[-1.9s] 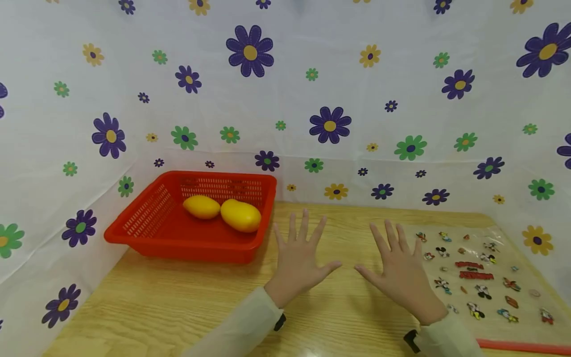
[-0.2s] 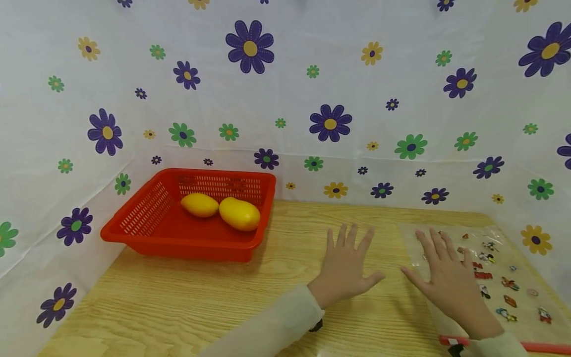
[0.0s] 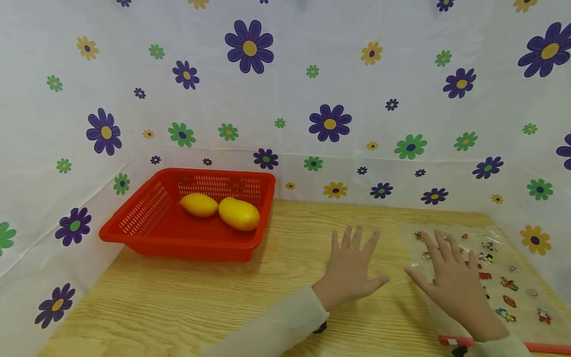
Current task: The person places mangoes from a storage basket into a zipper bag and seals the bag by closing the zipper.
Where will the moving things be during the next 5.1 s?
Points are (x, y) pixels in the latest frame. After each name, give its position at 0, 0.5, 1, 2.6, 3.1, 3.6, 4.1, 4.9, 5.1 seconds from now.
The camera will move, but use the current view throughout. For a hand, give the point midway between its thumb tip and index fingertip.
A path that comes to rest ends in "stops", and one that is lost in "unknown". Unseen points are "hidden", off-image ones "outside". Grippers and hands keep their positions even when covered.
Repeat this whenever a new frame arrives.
clear cartoon-printed zipper bag with red zip: (478, 277) (478, 277) (478, 277) (474, 277) (459, 273) (444, 270) (441, 269) stops
left hand: (369, 248) (397, 260) (422, 281) (423, 326) (401, 309) (376, 293) (369, 298) stops
right hand: (396, 244) (412, 247) (424, 251) unknown

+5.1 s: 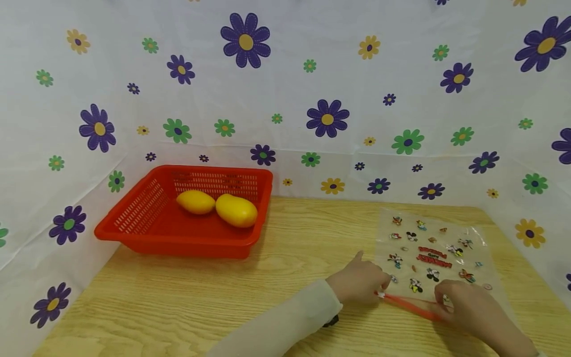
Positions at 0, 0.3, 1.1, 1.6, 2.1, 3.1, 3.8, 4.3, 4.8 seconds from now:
clear cartoon-printed zipper bag with red zip: (434, 261) (434, 259) (430, 258) (422, 257) (413, 254) (401, 253) (393, 255) stops
left hand: (365, 290) (369, 286) (376, 274) (373, 264) (363, 255) (362, 268) (348, 278) (349, 277) (343, 283)
right hand: (417, 299) (418, 293) (411, 279) (406, 277) (411, 276) (393, 268) (387, 261) (388, 250) (397, 243)

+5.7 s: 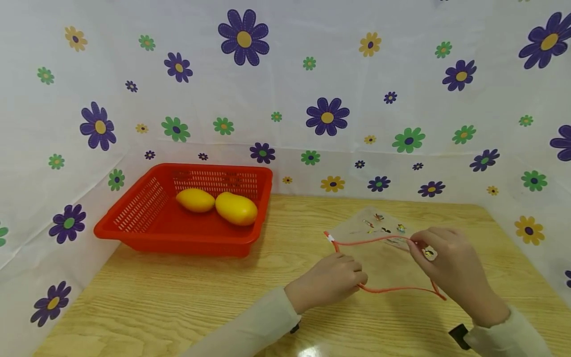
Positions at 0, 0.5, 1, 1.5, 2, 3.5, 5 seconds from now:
clear cartoon-printed zipper bag with red zip: (391, 252) (389, 252) (390, 257) (389, 262) (389, 260) (387, 255) (379, 254)
left hand: (347, 280) (360, 275) (359, 284) (355, 294) (349, 297) (357, 285) (337, 287)
right hand: (392, 239) (384, 242) (380, 252) (386, 247) (388, 233) (393, 229) (383, 230)

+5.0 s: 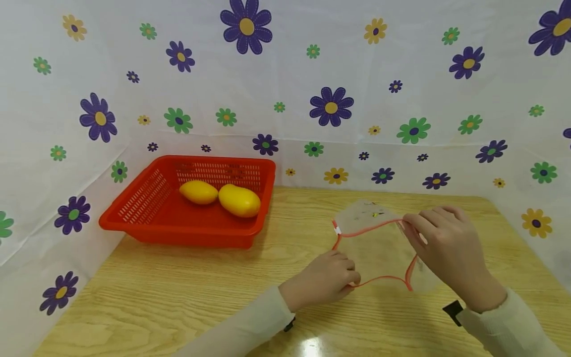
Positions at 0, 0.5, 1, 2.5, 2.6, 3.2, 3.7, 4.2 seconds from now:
left hand: (341, 278) (344, 275) (345, 271) (237, 196) (234, 191) (222, 161) (209, 154) (208, 158)
right hand: (388, 220) (379, 228) (369, 229) stops

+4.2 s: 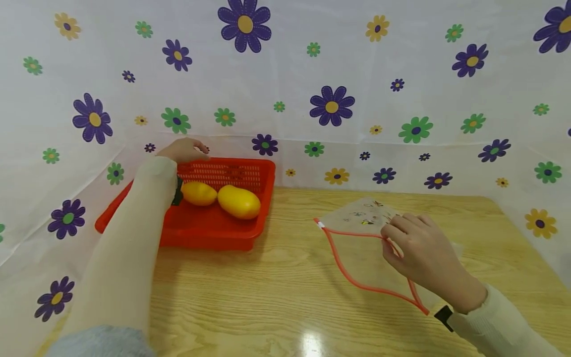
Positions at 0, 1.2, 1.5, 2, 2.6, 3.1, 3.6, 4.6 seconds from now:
left hand: (206, 159) (206, 172) (206, 176) (207, 183) (208, 187) (208, 189) (204, 191) (200, 188)

